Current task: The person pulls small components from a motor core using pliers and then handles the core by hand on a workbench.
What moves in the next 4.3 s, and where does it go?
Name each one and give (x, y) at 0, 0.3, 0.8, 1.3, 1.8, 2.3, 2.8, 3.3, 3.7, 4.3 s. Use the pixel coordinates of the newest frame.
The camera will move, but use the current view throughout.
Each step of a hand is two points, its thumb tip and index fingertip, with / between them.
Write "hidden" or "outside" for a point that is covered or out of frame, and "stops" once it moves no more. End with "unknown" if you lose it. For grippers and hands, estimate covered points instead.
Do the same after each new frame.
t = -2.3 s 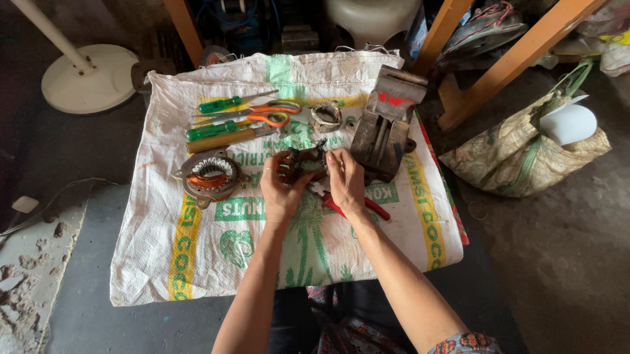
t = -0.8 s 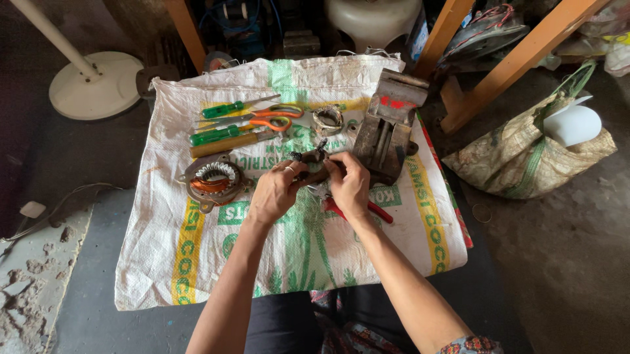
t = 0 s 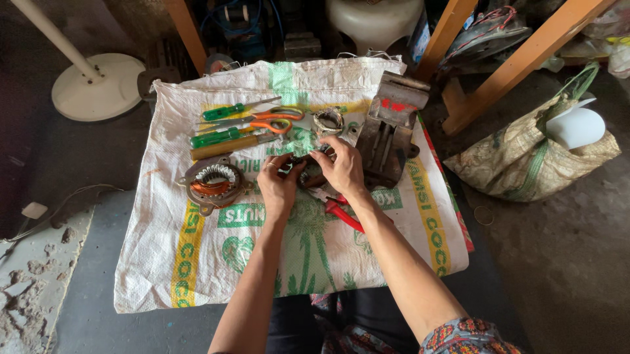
small rusty motor core with dark windings: (309, 171) (309, 171) (308, 172) (308, 172) (308, 169) (307, 164) (300, 153) (299, 146) (304, 150) (304, 163)
red-handled pliers: (343, 208) (343, 208) (343, 208) (343, 208) (343, 208) (343, 208) (343, 208) (343, 208) (346, 209) (346, 183)
left hand: (302, 164)/(291, 154) (303, 164)/(290, 162) (308, 161)/(294, 162) (294, 157)/(294, 156) (319, 190)/(278, 141) (311, 170)/(255, 138) (289, 149)/(254, 150) (295, 157)/(269, 143) (301, 150)/(279, 126) (303, 175)/(274, 144)
right hand: (312, 152)/(321, 141) (317, 153)/(322, 141) (318, 149)/(317, 144) (317, 145)/(316, 142) (349, 155)/(344, 149) (338, 175)/(349, 153) (328, 178)/(336, 162) (326, 180)/(334, 170) (335, 217)/(348, 188) (343, 198)/(357, 205)

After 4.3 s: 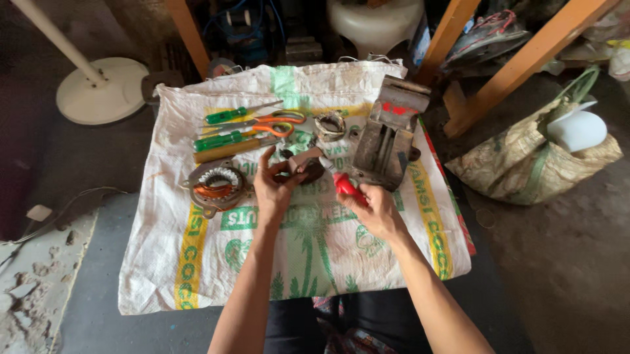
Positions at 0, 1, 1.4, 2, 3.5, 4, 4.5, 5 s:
red-handled pliers: (345, 185) (336, 192) (341, 190) (338, 194) (349, 175) (349, 165) (345, 171) (340, 188)
left hand: (303, 177)/(274, 146) (300, 175)/(264, 143) (299, 176)/(264, 140) (300, 174)/(259, 145) (300, 174)/(266, 143) (301, 174)/(267, 145) (301, 175)/(260, 146) (304, 174)/(277, 150)
right hand: (343, 200)/(357, 207) (348, 202)/(341, 198) (353, 189)/(349, 192) (343, 213)/(344, 213) (372, 197)/(370, 182) (373, 173)/(368, 162) (367, 179)/(367, 170) (363, 208)/(357, 192)

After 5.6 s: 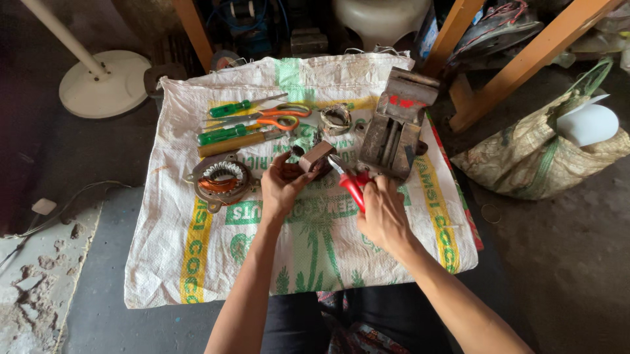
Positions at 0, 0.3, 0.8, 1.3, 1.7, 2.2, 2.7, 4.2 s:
red-handled pliers: (353, 184) (347, 199) (345, 187) (341, 190) (335, 187) (332, 188) (351, 189) (332, 192)
left hand: (310, 174)/(290, 155) (312, 178)/(305, 173) stops
right hand: (370, 212)/(370, 195) (356, 228)/(362, 209) (348, 214)/(356, 201) (341, 219)/(352, 206) (331, 219)/(346, 201) (337, 211)/(336, 210) (371, 202)/(362, 200) (332, 220)/(342, 210)

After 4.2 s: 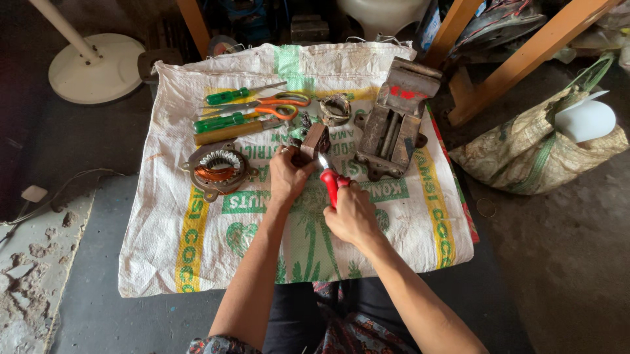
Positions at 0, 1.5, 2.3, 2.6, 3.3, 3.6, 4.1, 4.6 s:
small rusty motor core with dark windings: (313, 143) (327, 149) (323, 148) stops
red-handled pliers: (333, 182) (349, 191) (351, 188) (354, 189) (356, 192) (351, 191) (348, 187) (344, 184)
left hand: (316, 164)/(305, 160) (306, 148)/(274, 131) (307, 145)/(305, 136) (303, 143)/(304, 136) (299, 150)/(299, 147) (304, 155)/(304, 148) (322, 173)/(311, 132) (320, 169)/(308, 148)
right hand: (332, 211)/(342, 201) (349, 212)/(351, 211) (354, 213)/(355, 212) (359, 215)/(358, 211) (363, 217)/(355, 212) (359, 217)/(366, 210) (351, 213)/(361, 201) (354, 213)/(357, 194)

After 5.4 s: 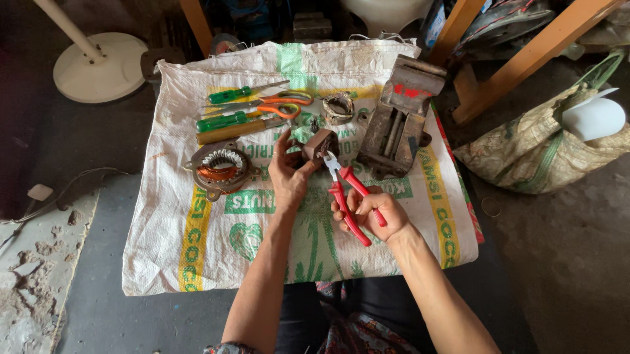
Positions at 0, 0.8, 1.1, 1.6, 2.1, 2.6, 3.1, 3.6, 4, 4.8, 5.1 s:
small rusty motor core with dark windings: (319, 148) (313, 152) (314, 152) (313, 152) (313, 149) (317, 151) (317, 154) (300, 156) (304, 157) (308, 146) (311, 147)
red-handled pliers: (348, 188) (349, 180) (348, 188) (349, 177) (339, 183) (347, 189) (354, 181) (350, 179) (348, 184) (353, 175) (358, 167)
left hand: (317, 163)/(290, 129) (308, 168)/(277, 129) (309, 167)/(272, 132) (307, 168)/(272, 132) (310, 163)/(286, 138) (310, 161)/(290, 140) (307, 159)/(282, 125) (295, 154)/(287, 122) (303, 167)/(290, 147) (300, 149)/(300, 129) (301, 151)/(299, 129)
right hand: (364, 209)/(358, 208) (362, 211)/(353, 201) (353, 209)/(342, 205) (352, 191)/(350, 192) (342, 206)/(339, 201) (354, 216)/(355, 215) (377, 207)/(375, 193) (369, 205)/(367, 191) (363, 209)/(368, 200) (365, 191)/(355, 191) (364, 177)/(362, 178)

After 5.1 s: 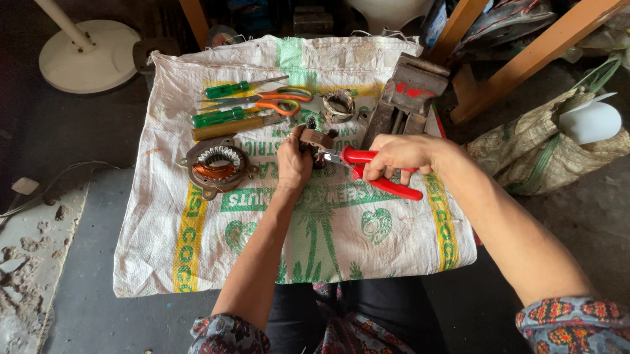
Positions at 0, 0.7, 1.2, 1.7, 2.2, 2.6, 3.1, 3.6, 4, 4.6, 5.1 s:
red-handled pliers: (364, 165) (356, 177) (350, 179) (353, 175) (358, 179) (358, 171) (360, 160) (353, 172) (346, 178) (345, 180) (344, 183)
right hand: (370, 175)/(368, 176) (366, 196)/(356, 188) (359, 199)/(362, 188) (373, 187)/(369, 178) (359, 201)/(363, 201) (361, 189)/(357, 188) (356, 172)/(367, 172) (351, 189)/(352, 187) (350, 200)/(362, 195) (368, 196)/(359, 180) (367, 196)/(363, 179)

